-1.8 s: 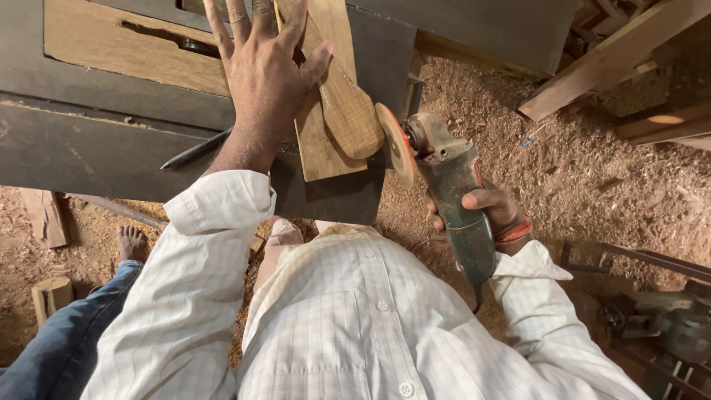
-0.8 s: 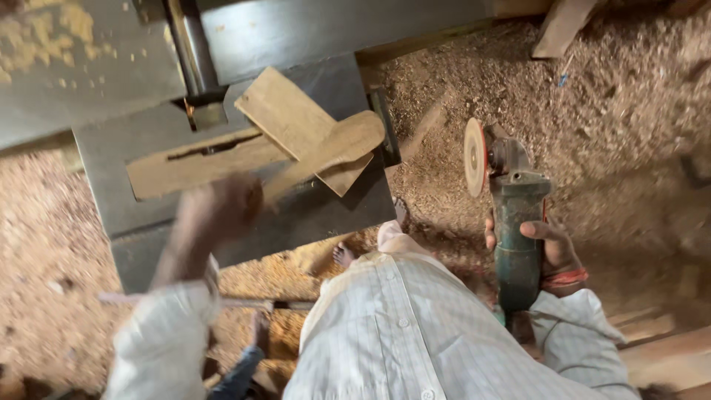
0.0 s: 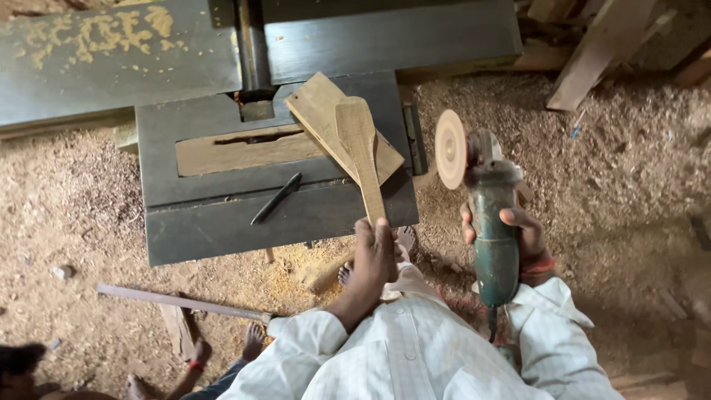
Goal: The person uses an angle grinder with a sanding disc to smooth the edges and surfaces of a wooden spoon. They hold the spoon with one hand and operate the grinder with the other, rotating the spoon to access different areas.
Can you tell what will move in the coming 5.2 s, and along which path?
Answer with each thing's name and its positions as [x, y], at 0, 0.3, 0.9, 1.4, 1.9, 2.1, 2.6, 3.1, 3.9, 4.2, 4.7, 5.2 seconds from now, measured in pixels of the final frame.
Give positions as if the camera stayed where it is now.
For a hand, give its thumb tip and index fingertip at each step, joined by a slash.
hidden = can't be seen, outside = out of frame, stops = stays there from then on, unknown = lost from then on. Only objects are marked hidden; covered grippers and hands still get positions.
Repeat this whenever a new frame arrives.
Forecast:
wooden spoon: [366, 169] [320, 166] [301, 116] [326, 105] [305, 103] [319, 113] [324, 109] [327, 109] [317, 104] [326, 93] [357, 158] [364, 170]
angle grinder with orange sanding disc: [491, 198] [503, 205] [515, 184] [492, 160] [469, 145] [454, 140] [428, 114] [428, 107] [503, 157] [535, 184] [537, 201] [522, 223]
left hand: [386, 221]/[380, 221] [308, 223]/[298, 205] [274, 72]/[233, 77] [287, 39]/[281, 54] [286, 51]/[245, 25] [285, 71]/[254, 44] [280, 71]/[242, 51] [276, 68]/[257, 65] [277, 68]/[240, 45] [277, 76]/[294, 52] [345, 204]/[320, 197] [361, 208]/[361, 214]
right hand: [503, 209]/[467, 189] [513, 223]/[483, 203] [530, 199]/[495, 184] [510, 170]/[474, 169] [485, 152]/[449, 152] [469, 145]/[435, 148] [444, 116]/[411, 125] [441, 107]/[405, 117] [521, 163]/[483, 159] [547, 192]/[510, 185] [549, 215]/[511, 202] [534, 239]/[498, 224]

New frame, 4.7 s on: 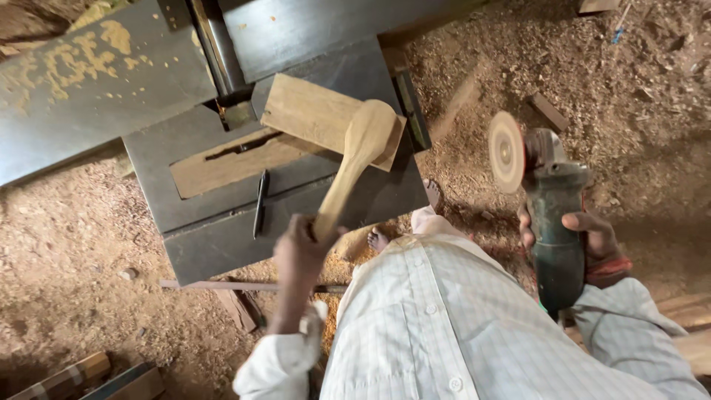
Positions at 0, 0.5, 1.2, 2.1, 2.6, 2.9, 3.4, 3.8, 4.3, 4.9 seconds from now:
wooden spoon: [347, 176] [355, 189] [345, 184] [350, 181] [349, 184] [350, 186] [341, 188] [327, 195] [339, 187] [348, 195]
angle grinder with orange sanding disc: [553, 200] [536, 230] [509, 205] [438, 154] [435, 157] [438, 154] [439, 117] [486, 143] [477, 163] [426, 168]
left hand: [340, 228]/[315, 223] [357, 231]/[360, 235] [332, 221]/[344, 246] [337, 227]/[354, 253] [335, 229]/[352, 253] [336, 229]/[352, 252] [323, 232]/[351, 253] [334, 234]/[343, 240] [345, 246]/[337, 218] [348, 248]/[348, 225]
right hand: [567, 220]/[524, 200] [549, 251]/[511, 228] [494, 243]/[497, 193] [442, 198]/[436, 144] [440, 204]/[429, 135] [446, 203]/[431, 141] [442, 166]/[433, 119] [483, 185]/[476, 133] [470, 208]/[464, 150] [435, 210]/[421, 146]

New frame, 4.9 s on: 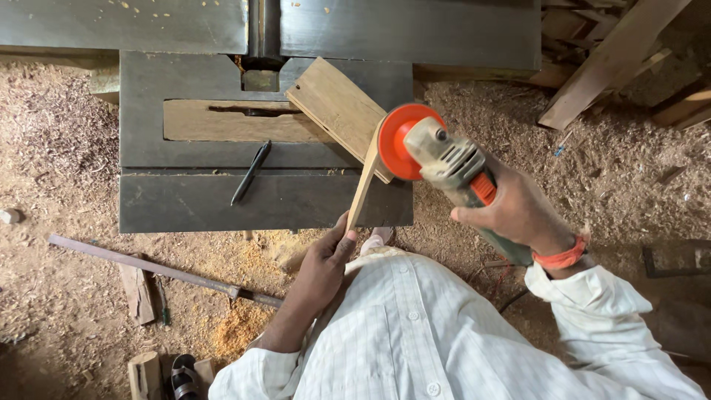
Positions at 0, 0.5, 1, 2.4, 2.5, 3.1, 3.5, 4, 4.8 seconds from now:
wooden spoon: [364, 183] [365, 187] [333, 139] [380, 131] [380, 128] [376, 114] [399, 133] [392, 141] [396, 143]
angle grinder with orange sanding disc: [455, 176] [456, 179] [511, 168] [574, 198] [565, 201] [501, 206] [451, 195] [444, 172] [440, 187]
left hand: [353, 234]/[352, 214] [354, 236]/[352, 216] [345, 194]/[323, 166] [316, 183]/[306, 167] [319, 184]/[315, 173] [350, 204]/[325, 153] [345, 219]/[337, 170] stops
right hand: [453, 216]/[457, 155] [455, 221]/[452, 173] [498, 204]/[498, 160] [553, 232]/[563, 198] [546, 235]/[554, 195] [493, 243]/[491, 198] [453, 235]/[449, 185] [444, 209]/[444, 160] [445, 227]/[439, 176]

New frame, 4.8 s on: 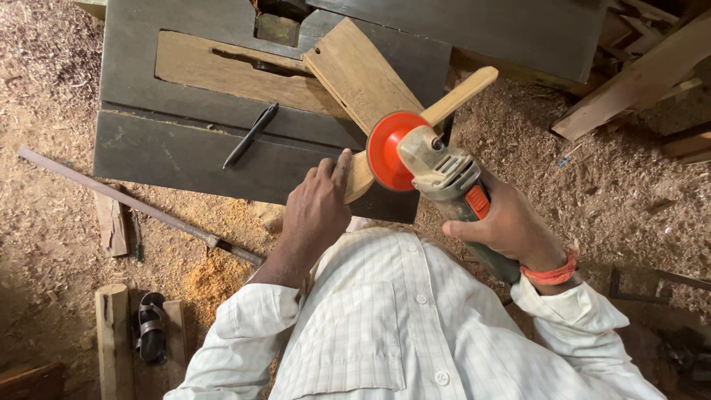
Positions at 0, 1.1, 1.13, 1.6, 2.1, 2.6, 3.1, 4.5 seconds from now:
angle grinder with orange sanding disc: [450, 187] [454, 197] [452, 198] [458, 186] [469, 184] [452, 193] [466, 175] [480, 165]
left hand: [335, 198]/[346, 149] [336, 202]/[352, 157] [336, 202]/[353, 157] [337, 204]/[351, 158] [338, 203]/[351, 157] [339, 205]/[354, 162] [342, 206]/[355, 164] [352, 213]/[360, 210]
right hand: [446, 229]/[451, 174] [451, 241]/[454, 189] [449, 241]/[453, 188] [448, 225]/[466, 162] [458, 226]/[464, 177] [446, 234]/[455, 176] [453, 212]/[484, 139] [459, 209]/[478, 156]

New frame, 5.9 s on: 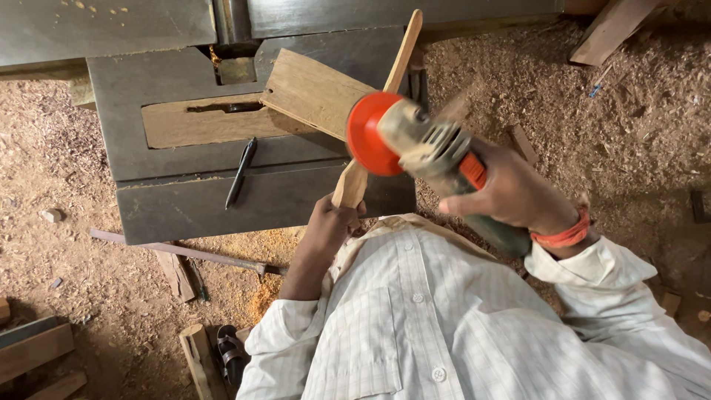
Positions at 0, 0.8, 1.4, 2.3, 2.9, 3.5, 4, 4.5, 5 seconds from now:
wooden spoon: [380, 117] [387, 116] [381, 116] [378, 129] [385, 116] [377, 126] [371, 120] [369, 123] [365, 131]
angle grinder with orange sanding disc: [439, 158] [432, 147] [448, 150] [449, 132] [420, 175] [449, 123] [447, 166] [420, 169] [434, 134]
left hand: [354, 215]/[359, 211] [355, 213]/[359, 210] [358, 202]/[369, 201] [364, 207]/[373, 207] [364, 207]/[368, 207] [361, 200]/[371, 203] [318, 186]/[336, 191] [310, 184]/[329, 186] [310, 187]/[330, 191]
right hand: [441, 211]/[433, 151] [434, 194]/[439, 118] [451, 207]/[442, 156] [444, 178]/[456, 106] [433, 225]/[419, 164] [443, 175]/[453, 102] [455, 220]/[440, 158] [429, 218]/[418, 155] [434, 187]/[436, 119]

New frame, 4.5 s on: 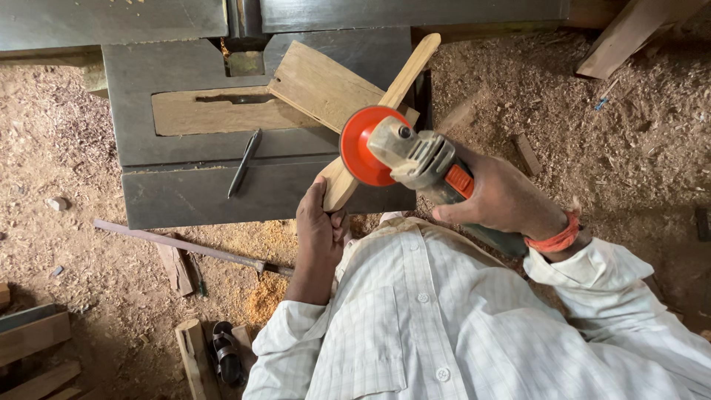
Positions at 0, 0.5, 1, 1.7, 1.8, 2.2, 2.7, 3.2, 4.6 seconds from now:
angle grinder with orange sanding disc: [428, 167] [443, 131] [418, 171] [446, 140] [432, 161] [422, 158] [448, 119] [423, 179] [434, 154]
right hand: [435, 216]/[426, 152] [441, 185]/[446, 117] [430, 221]/[419, 158] [446, 195]/[439, 142] [444, 215]/[429, 161] [430, 211]/[423, 152] [444, 171]/[449, 113] [437, 228]/[419, 169] [441, 206]/[437, 151]

